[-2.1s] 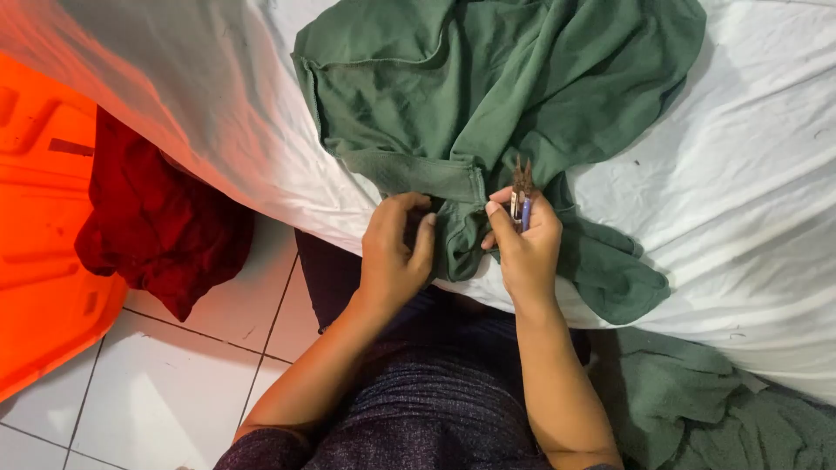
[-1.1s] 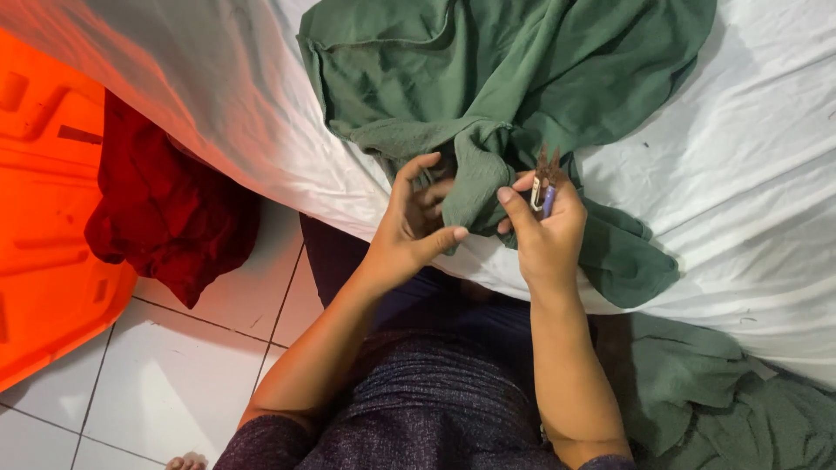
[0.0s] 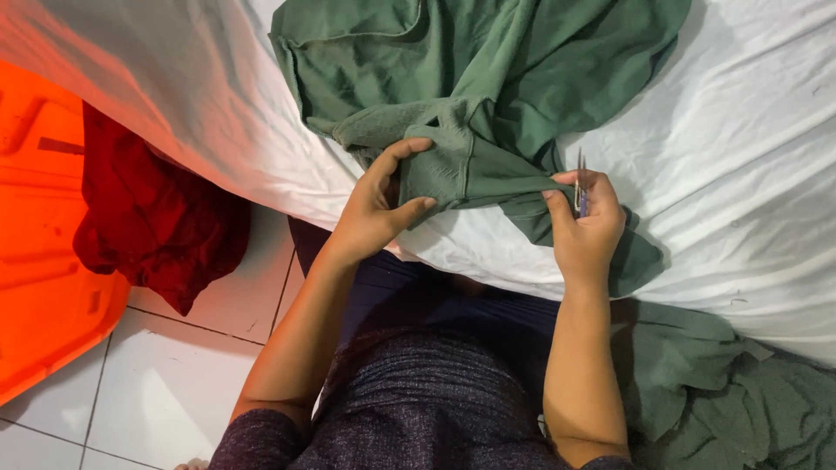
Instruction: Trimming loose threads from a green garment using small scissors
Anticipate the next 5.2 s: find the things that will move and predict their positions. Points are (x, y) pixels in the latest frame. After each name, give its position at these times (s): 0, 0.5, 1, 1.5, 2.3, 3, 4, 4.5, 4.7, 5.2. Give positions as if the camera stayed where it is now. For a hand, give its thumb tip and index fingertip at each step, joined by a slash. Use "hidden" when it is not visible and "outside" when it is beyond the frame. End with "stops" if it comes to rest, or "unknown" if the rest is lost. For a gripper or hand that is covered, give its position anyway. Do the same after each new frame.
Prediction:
green garment: (486, 98) (489, 101) (493, 96) (492, 94) (491, 95) (498, 91) (495, 87) (499, 86) stops
small thread snips with purple handle: (580, 189) (590, 204) (521, 198) (541, 216) (486, 188) (563, 167) (564, 183) (573, 174) (584, 168) (582, 173)
left hand: (433, 202)/(427, 143) (426, 215)/(436, 153) (426, 197)/(413, 162) (377, 182)/(389, 171) (408, 149)/(402, 127) (421, 288)/(430, 270) (405, 150)/(409, 127) (440, 168)/(408, 113) (432, 170)/(407, 127) (404, 149)/(396, 129)
right hand: (551, 184)/(561, 181) (580, 200)/(573, 189) (492, 186)/(509, 188) (513, 200)/(515, 199) (469, 192)/(487, 179) (526, 171)/(538, 169) (542, 164)/(552, 155) (544, 166)/(547, 163) (551, 163)/(551, 161) (552, 165)/(551, 164)

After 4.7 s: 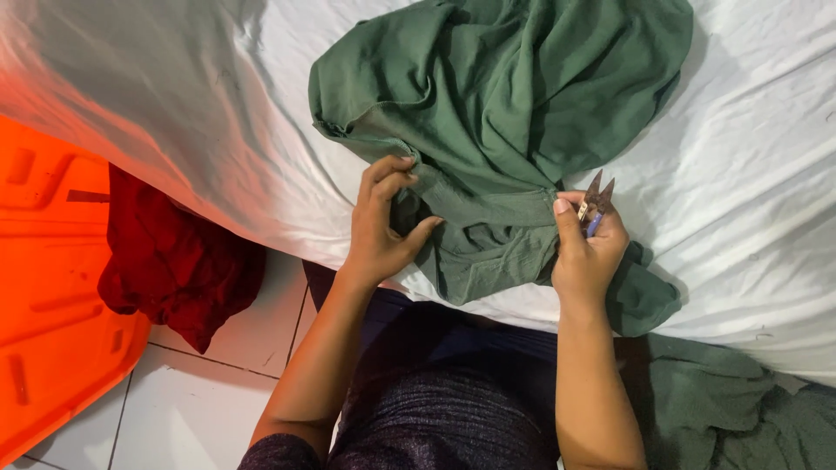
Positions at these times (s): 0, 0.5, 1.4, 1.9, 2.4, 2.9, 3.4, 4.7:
green garment: (506, 128) (509, 130) (505, 124) (506, 138) (507, 139) (506, 139) (511, 144) (509, 132)
small thread snips with purple handle: (594, 206) (592, 211) (475, 263) (499, 253) (524, 226) (475, 257) (462, 274) (546, 207)
left hand: (441, 215)/(414, 178) (413, 196)/(403, 178) (397, 206)/(392, 185) (403, 210)/(407, 191) (433, 220)/(422, 193) (430, 236)/(425, 231) (410, 192)/(406, 175) (410, 205)/(401, 193)
right hand: (560, 201)/(559, 199) (561, 204)/(560, 202) (442, 261)/(453, 231) (495, 233)/(480, 228) (511, 225)/(500, 202) (451, 243)/(460, 222) (449, 264)/(447, 237) (522, 198)/(536, 203)

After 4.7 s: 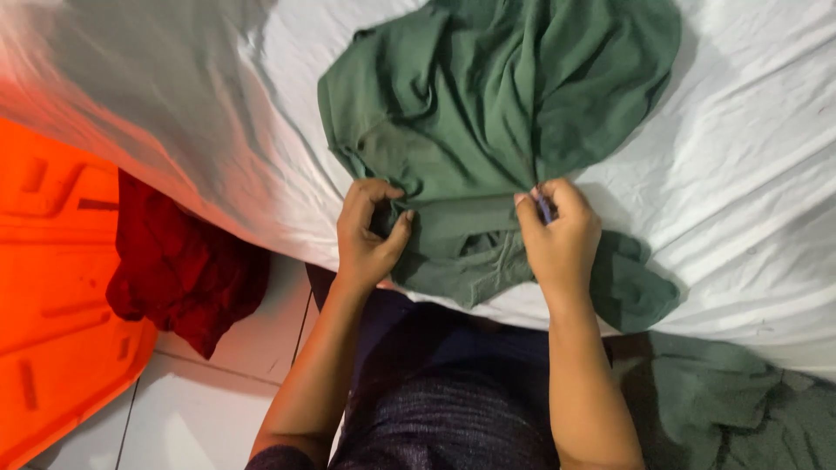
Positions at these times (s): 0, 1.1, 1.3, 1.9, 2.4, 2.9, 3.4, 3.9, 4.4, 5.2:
green garment: (503, 133) (498, 134) (498, 134) (498, 131) (495, 134) (499, 130) (512, 122) (517, 128) (516, 123) (519, 112)
small thread snips with purple handle: (542, 206) (540, 197) (527, 233) (473, 246) (497, 236) (477, 257) (576, 243) (592, 253) (622, 257) (620, 227)
left hand: (408, 206)/(399, 194) (399, 204)/(396, 184) (397, 200)/(393, 178) (429, 237)/(401, 193) (429, 230)/(425, 222) (442, 223)/(442, 215) (400, 161)/(388, 141) (418, 169)/(422, 149) (399, 150)/(406, 140) (408, 128)/(410, 121)
right hand: (518, 198)/(532, 202) (522, 176)/(533, 179) (511, 216)/(511, 212) (456, 229)/(451, 221) (459, 229)/(466, 216) (447, 248)/(481, 205) (535, 239)/(548, 208) (546, 240)/(573, 212) (551, 240)/(615, 221) (570, 225)/(602, 188)

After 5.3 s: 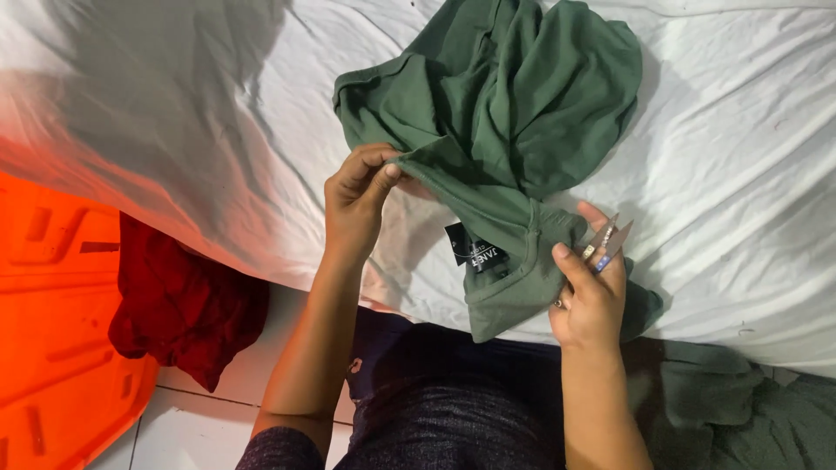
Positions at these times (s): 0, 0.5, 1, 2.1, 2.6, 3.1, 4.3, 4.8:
green garment: (499, 150) (511, 143) (496, 149) (495, 166) (492, 166) (491, 168) (494, 156) (495, 158)
small thread snips with purple handle: (604, 247) (585, 224) (550, 256) (575, 224) (565, 245) (536, 284) (558, 263) (554, 264)
left hand: (398, 163)/(399, 158) (383, 141)/(367, 119) (501, 228)/(483, 219) (495, 265)/(475, 210) (468, 239)/(471, 229) (461, 241)/(467, 238) (450, 239)/(458, 244) (453, 231)/(454, 235)
right hand: (556, 244)/(583, 204) (539, 230)/(560, 183) (503, 259)/(517, 214) (536, 222)/(540, 205) (507, 244)/(520, 225) (505, 260)/(524, 284) (502, 252)/(524, 260) (495, 256)/(514, 257)

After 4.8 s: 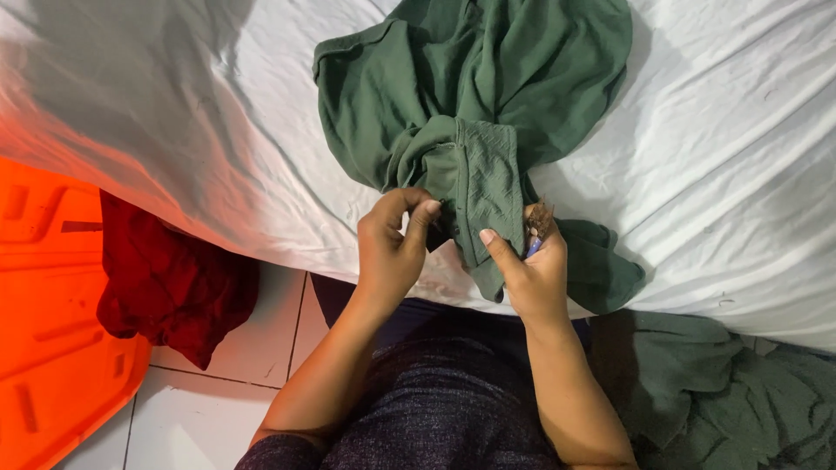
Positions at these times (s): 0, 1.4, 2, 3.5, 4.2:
green garment: (477, 124) (477, 124) (477, 128) (476, 127) (477, 142)
small thread snips with purple handle: (536, 232) (547, 215) (505, 242) (511, 237) (511, 227)
left hand: (435, 201)/(437, 205) (434, 228)/(429, 196) (409, 169)/(403, 161) (383, 225)/(397, 195) (381, 220)/(394, 221)
right hand: (478, 225)/(496, 226) (492, 221)/(506, 192) (456, 239)/(490, 217) (491, 243)/(500, 218) (495, 211)/(491, 210)

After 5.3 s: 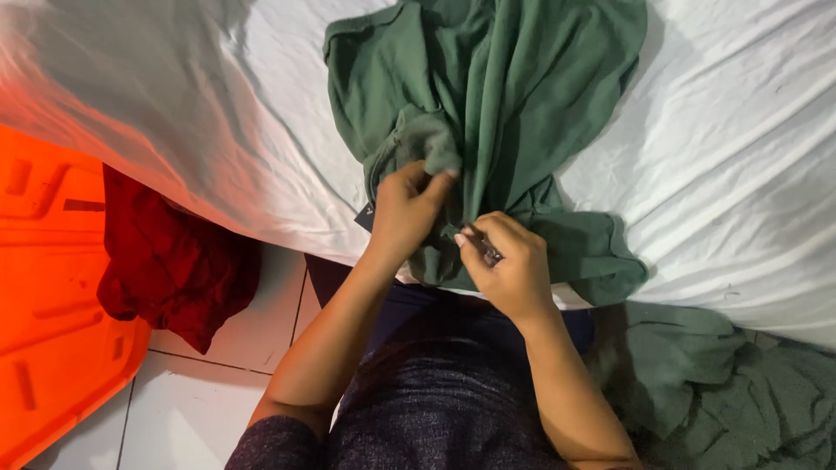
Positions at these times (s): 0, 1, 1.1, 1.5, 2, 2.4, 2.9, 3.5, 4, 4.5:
small thread snips with purple handle: (483, 245) (521, 183) (522, 179) (528, 194) (537, 200) (529, 186) (493, 213) (507, 194) (482, 218) (479, 223)
left hand: (449, 172)/(442, 177) (421, 175)/(388, 148) (434, 175)/(390, 142) (464, 172)/(414, 140) (461, 186)/(415, 153) (461, 198)/(417, 154) (460, 196)/(412, 144) (453, 186)/(408, 146) (429, 206)/(421, 199) (436, 201)/(443, 200)
right hand: (460, 231)/(466, 238) (480, 186)/(499, 186) (478, 182)/(494, 179) (496, 180)/(496, 175) (505, 175)/(504, 185) (502, 182)/(498, 180) (482, 218)/(487, 190) (503, 207)/(490, 197) (452, 203)/(459, 203) (451, 206)/(459, 212)

